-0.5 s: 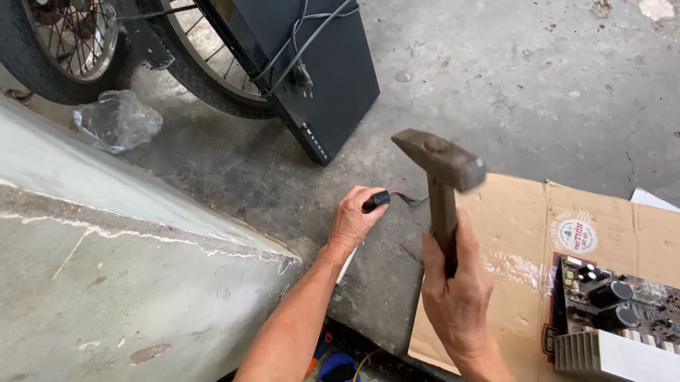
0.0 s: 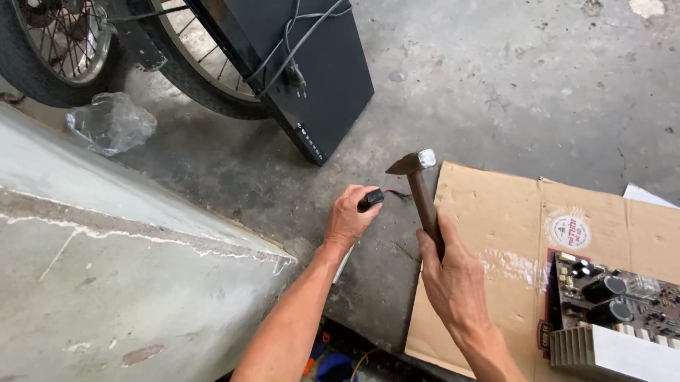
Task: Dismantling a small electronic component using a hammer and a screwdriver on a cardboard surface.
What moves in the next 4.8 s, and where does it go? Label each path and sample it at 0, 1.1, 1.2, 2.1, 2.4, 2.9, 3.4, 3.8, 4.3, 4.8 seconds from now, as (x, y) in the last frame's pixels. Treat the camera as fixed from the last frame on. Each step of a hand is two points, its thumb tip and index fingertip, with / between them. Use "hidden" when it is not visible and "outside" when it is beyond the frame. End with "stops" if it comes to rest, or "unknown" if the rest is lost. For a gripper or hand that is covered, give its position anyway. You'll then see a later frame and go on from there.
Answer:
hammer with wooden handle: (426, 210) (466, 261) stops
small black electronic component with wires: (372, 198) (402, 216) (401, 220) (391, 234) (383, 240) (403, 254) (390, 253) (374, 254) (369, 260) (367, 260)
left hand: (378, 205)/(379, 190) (415, 229)/(406, 209) (408, 232)/(408, 214) (394, 233)/(390, 222) (378, 234)/(374, 227) (395, 242)/(397, 246) (375, 241)/(385, 252) (358, 249)/(370, 259) (350, 257)/(369, 263) (347, 258)/(375, 271)
right hand: (422, 238)/(431, 206) (406, 244)/(405, 214) (405, 248)/(406, 207) (418, 256)/(412, 222) (467, 256)/(454, 253) (414, 272)/(404, 251) (408, 273)/(405, 267) (385, 292)/(386, 280) (387, 284)/(386, 281) (378, 289)/(377, 287)

